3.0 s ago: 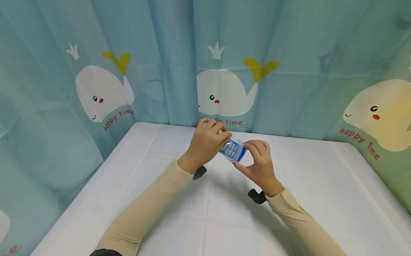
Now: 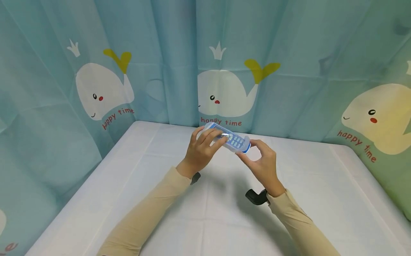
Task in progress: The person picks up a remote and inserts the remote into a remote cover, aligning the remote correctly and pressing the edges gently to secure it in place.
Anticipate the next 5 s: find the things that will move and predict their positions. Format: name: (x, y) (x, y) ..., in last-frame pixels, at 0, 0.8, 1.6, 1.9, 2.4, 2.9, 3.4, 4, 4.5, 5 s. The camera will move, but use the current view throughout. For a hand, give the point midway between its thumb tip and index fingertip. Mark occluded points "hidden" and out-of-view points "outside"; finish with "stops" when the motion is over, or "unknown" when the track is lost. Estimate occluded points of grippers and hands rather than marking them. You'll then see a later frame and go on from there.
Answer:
blue and white remote in clear cover: (227, 139) (225, 144) (227, 135) (227, 135) (227, 134) (226, 141) (224, 144) (222, 151) (222, 161) (220, 162)
left hand: (224, 138) (226, 142) (229, 154) (232, 155) (232, 158) (226, 141) (224, 146) (219, 152) (220, 162) (216, 161)
right hand: (243, 147) (244, 150) (244, 150) (241, 150) (242, 150) (242, 152) (243, 164) (242, 164) (245, 172) (245, 177)

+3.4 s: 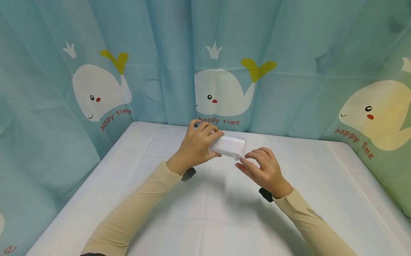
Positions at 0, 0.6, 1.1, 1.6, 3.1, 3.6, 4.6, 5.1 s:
blue and white remote in clear cover: (221, 143) (219, 150) (219, 160) (217, 161) (223, 159) (223, 156) stops
left hand: (222, 146) (216, 151) (217, 161) (214, 160) (221, 156) stops
right hand: (240, 163) (239, 163) (242, 170) (242, 176) (245, 156) (245, 153) (242, 160) (238, 161)

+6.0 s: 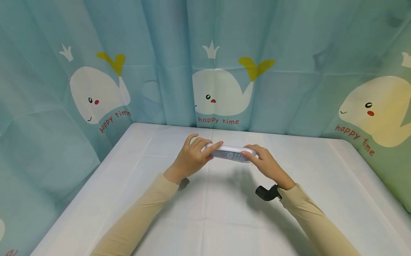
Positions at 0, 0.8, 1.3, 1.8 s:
blue and white remote in clear cover: (229, 153) (227, 152) (224, 142) (228, 142)
left hand: (217, 150) (211, 152) (211, 143) (216, 143)
right hand: (241, 152) (239, 154) (236, 145) (238, 144)

